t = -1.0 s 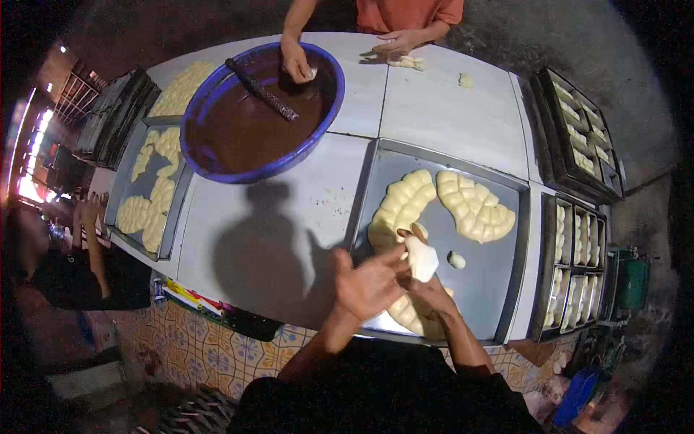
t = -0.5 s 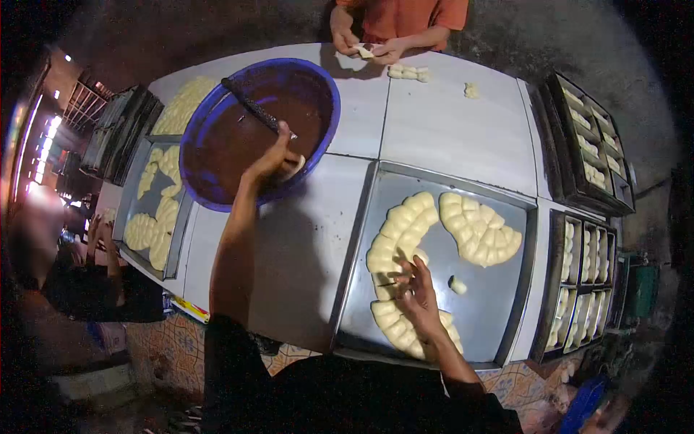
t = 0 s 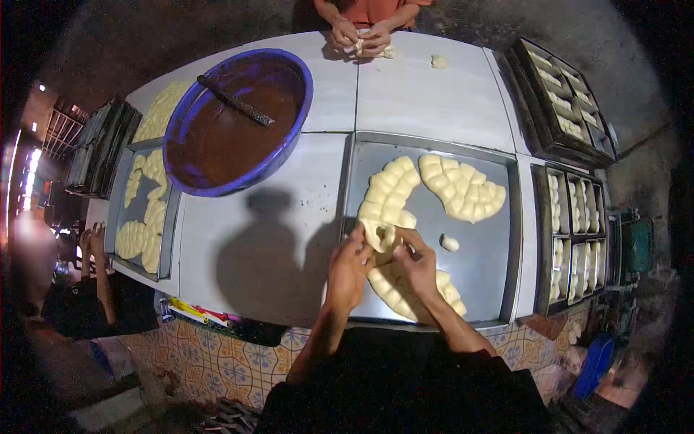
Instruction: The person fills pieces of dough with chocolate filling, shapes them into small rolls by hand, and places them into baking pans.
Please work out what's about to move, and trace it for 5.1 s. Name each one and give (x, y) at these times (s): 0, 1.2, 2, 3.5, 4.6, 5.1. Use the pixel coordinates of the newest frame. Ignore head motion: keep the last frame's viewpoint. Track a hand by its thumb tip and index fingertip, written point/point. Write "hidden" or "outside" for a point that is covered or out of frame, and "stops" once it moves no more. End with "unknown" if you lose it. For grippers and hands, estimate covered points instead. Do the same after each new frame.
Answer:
small pale dough piece: (378, 234) (454, 232) stops
small pale dough piece: hidden hidden hidden (272, 145) (419, 287) (463, 256)
left hand: (354, 231)/(367, 223) (379, 267)/(375, 253) (442, 280)/(445, 262) (269, 100)/(278, 136) (420, 279)/(417, 279) (421, 281)/(422, 264)
right hand: (393, 249)/(392, 233) (464, 239)/(460, 220) (497, 290)/(513, 273) (399, 244)/(393, 198) (424, 289)/(419, 278) (459, 266)/(468, 245)

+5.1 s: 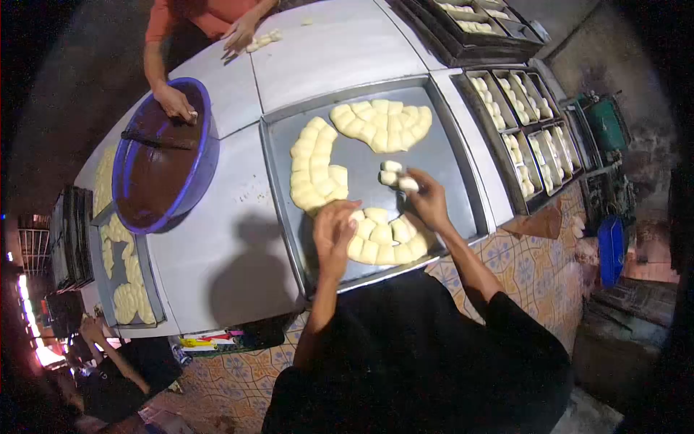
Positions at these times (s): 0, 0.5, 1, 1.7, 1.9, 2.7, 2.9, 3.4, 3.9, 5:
small pale dough piece: hidden (420, 209) (366, 222) (330, 220) (270, 165) (309, 178) (318, 196) (357, 227) (406, 194) (404, 155)
left hand: (356, 220)/(349, 204) (341, 225)/(342, 221) (343, 207)/(369, 200) (309, 223)/(322, 212) (206, 214)/(255, 164) (260, 170)/(297, 166) (303, 193)/(304, 181) (346, 217)/(349, 222) (371, 226)/(362, 215) (387, 232)/(385, 229)
right hand: (404, 195)/(405, 172) (417, 213)/(422, 206) (374, 238)/(374, 206) (313, 238)/(299, 200) (329, 206)/(316, 151) (322, 178)/(315, 181) (329, 213)/(322, 194) (356, 225)/(350, 214) (404, 203)/(399, 188) (399, 158)/(396, 153)

